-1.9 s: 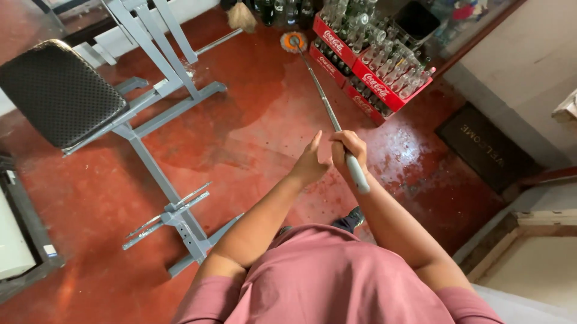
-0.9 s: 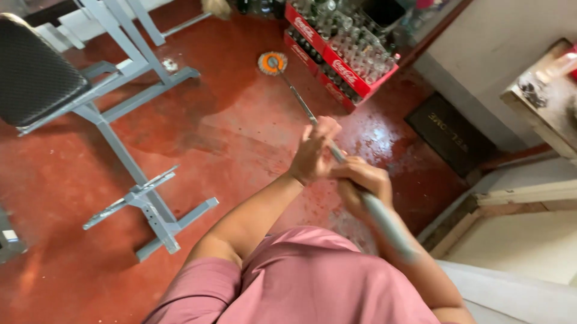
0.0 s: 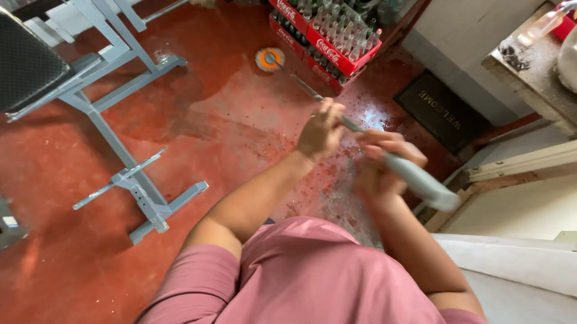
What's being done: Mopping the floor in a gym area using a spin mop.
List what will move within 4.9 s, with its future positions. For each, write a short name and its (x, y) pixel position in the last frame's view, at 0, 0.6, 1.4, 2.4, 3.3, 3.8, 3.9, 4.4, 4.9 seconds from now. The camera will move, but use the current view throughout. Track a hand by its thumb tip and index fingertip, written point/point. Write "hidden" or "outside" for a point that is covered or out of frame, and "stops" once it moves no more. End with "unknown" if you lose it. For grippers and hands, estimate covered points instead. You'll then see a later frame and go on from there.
spin mop with orange head and metal handle: (319, 98) (299, 96) (230, 134) (267, 153) (289, 200) (257, 113) (254, 115) (270, 128) (293, 230)
left hand: (342, 123)/(341, 109) (320, 143)/(310, 109) (296, 159)/(278, 171) (314, 175)/(302, 181) (328, 232)/(313, 234) (280, 149)/(275, 143) (274, 145)/(274, 134) (296, 161)/(293, 149) (322, 282)/(317, 255)
right hand: (370, 152)/(383, 148) (331, 137)/(340, 139) (294, 262)/(312, 256) (266, 258)/(280, 253) outside (240, 188)/(243, 193) (234, 180)/(237, 185) (258, 196)/(253, 201) outside

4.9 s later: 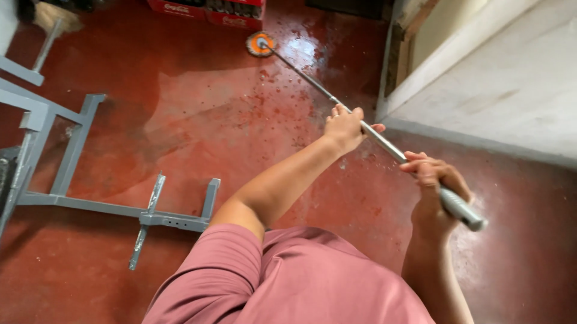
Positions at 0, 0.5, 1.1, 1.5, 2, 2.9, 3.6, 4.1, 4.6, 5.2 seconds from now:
spin mop with orange head and metal handle: (335, 101) (338, 120) (251, 104) (250, 91) (245, 69) (306, 91) (357, 159) (323, 119) (318, 44) outside
left hand: (379, 131)/(359, 122) (392, 142)/(367, 145) (301, 118)/(287, 120) (301, 102)/(286, 111) (284, 93)/(270, 80) (350, 133)/(345, 94) (403, 201)/(398, 170) (343, 137)/(341, 146) (333, 83)/(328, 74) (299, 78)/(292, 58)
right hand: (424, 160)/(412, 180) (484, 192)/(473, 209) (353, 134)/(340, 144) (333, 127)/(327, 129) (296, 117)/(298, 123) (392, 129)/(386, 146) (467, 251)/(456, 266) (352, 171)/(348, 194) (334, 79)/(335, 96) (298, 16)/(301, 30)

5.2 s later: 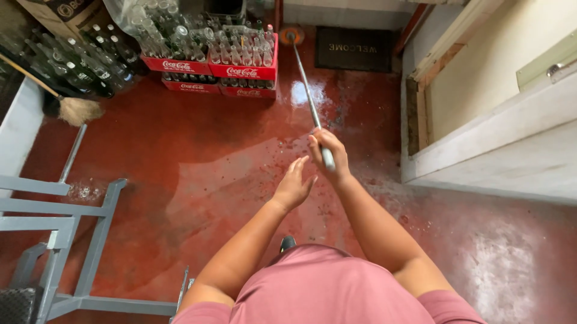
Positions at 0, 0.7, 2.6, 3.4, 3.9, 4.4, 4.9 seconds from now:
spin mop with orange head and metal handle: (312, 106) (327, 108) (349, 236) (360, 149) (399, 156) (381, 173) (441, 294)
left hand: (315, 179)/(307, 157) (315, 180)/(305, 164) (362, 224)/(358, 235) (383, 187)/(375, 160) (416, 209)/(416, 175) (382, 210)/(390, 191) outside/(456, 313)
right hand: (312, 138)/(316, 150) (328, 138)/(330, 150) outside (394, 221)/(397, 247) (450, 256)/(452, 265) (394, 250)/(393, 265) outside

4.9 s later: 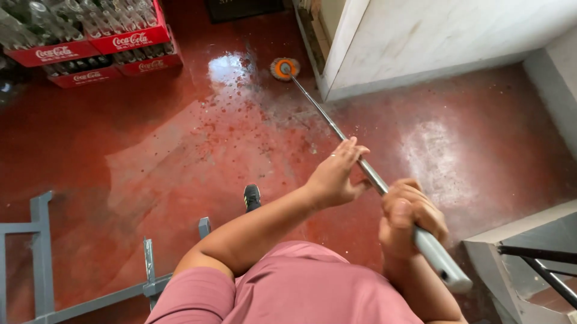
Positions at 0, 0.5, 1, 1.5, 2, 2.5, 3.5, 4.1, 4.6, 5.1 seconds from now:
spin mop with orange head and metal handle: (340, 133) (312, 98) (338, 153) (330, 156) (244, 134) (278, 109) (244, 161) (216, 211) (200, 288) (178, 308)
left hand: (360, 186)/(363, 152) (314, 178)/(300, 150) (371, 186)/(364, 155) (353, 174)/(353, 177) (279, 142)/(270, 145) (318, 120)/(308, 128) (285, 163)/(281, 172) (258, 196)/(249, 202) (257, 246)/(258, 263) (242, 257)/(241, 271)
right hand: (387, 190)/(385, 219) (323, 133)/(325, 141) (434, 265)/(441, 290) (427, 258)/(423, 279) (309, 186)/(310, 202) (343, 165)/(343, 187) (340, 191)/(348, 201) (286, 307)/(295, 315) outside outside

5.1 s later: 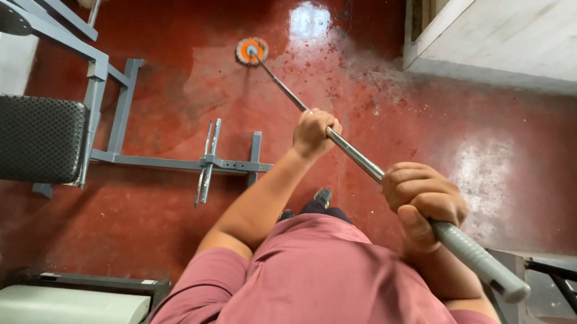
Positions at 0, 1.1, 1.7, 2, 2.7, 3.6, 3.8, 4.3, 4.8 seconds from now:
spin mop with orange head and metal handle: (303, 108) (321, 167) (321, 143) (333, 152) (347, 151) (301, 136) (317, 158) (284, 134) (334, 193)
left hand: (334, 122)/(329, 132) (353, 161)/(350, 173) (346, 144)/(339, 150) (363, 142)/(362, 160) (383, 150)/(375, 162) (327, 141)/(320, 145) (345, 157)/(340, 163) (309, 156)/(307, 133) (385, 193)/(376, 190)
right hand: (392, 201)/(405, 223) (475, 294)/(496, 309) (390, 231)/(401, 247) (521, 277)/(519, 293) (539, 261)/(536, 278) (376, 210)/(379, 223) (450, 261)/(470, 276) (313, 187)/(317, 184) outside/(495, 303)

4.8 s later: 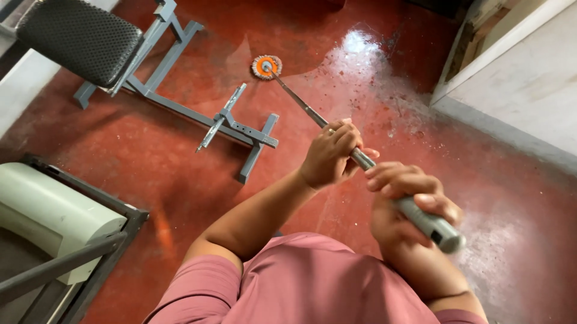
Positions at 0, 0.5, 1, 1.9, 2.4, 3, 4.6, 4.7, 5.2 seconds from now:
spin mop with orange head and metal handle: (319, 120) (296, 114) (288, 105) (264, 88) (280, 80) (269, 28) (312, 146) (320, 164) (315, 138)
left hand: (365, 154)/(357, 149) (327, 131)/(319, 129) (317, 125)/(320, 122) (319, 115)/(316, 108) (334, 124)/(336, 108) (293, 114)/(283, 93) (354, 193)/(347, 152) (358, 208)/(357, 165) (314, 187)/(302, 144)
right hand: (414, 248)/(422, 199) (343, 189)/(338, 163) (354, 176)/(349, 151) (377, 177)/(374, 132) (396, 221)/(404, 158) (285, 64)/(290, 60) (410, 283)/(406, 260) outside (311, 182)/(320, 182)

